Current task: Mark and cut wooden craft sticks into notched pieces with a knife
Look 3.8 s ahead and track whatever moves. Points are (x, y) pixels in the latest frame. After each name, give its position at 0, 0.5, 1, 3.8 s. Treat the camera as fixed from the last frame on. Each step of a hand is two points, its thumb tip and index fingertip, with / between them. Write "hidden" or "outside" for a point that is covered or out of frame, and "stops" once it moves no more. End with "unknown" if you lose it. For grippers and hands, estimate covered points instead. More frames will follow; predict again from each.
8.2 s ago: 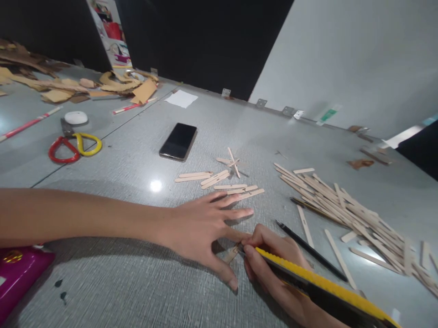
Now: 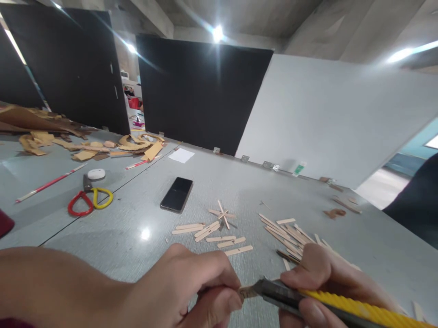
yellow and black utility knife: hidden hidden (339, 287) (347, 292)
left hand: (243, 289)/(221, 317) (239, 292)/(225, 319) (235, 290)/(219, 321) (228, 284)/(218, 309)

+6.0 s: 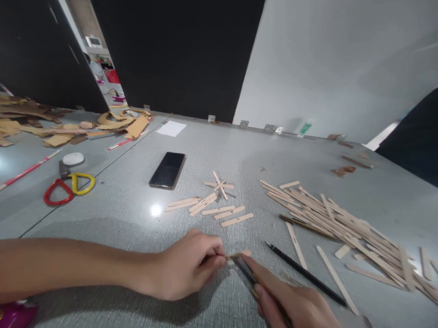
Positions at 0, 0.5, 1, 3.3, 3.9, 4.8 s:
yellow and black utility knife: hidden (244, 269) (242, 270) (292, 273) (287, 265) (285, 267)
notched wooden craft stick: (231, 257) (230, 257) (230, 267) (234, 247) (242, 255) (233, 252)
left hand: (224, 261)/(213, 271) (221, 265)/(213, 274) (224, 268)/(216, 277) (223, 252)/(224, 261) (221, 260)/(230, 269) (222, 249)/(221, 253)

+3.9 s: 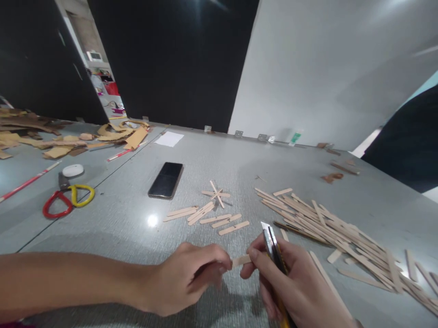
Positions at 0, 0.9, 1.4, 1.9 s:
left hand: (218, 268)/(227, 276) (219, 256)/(218, 260) (219, 259)/(221, 270) (223, 254)/(212, 273)
right hand: (246, 240)/(251, 262) (243, 241)/(248, 260) (239, 250)/(246, 271) (246, 238)/(249, 265)

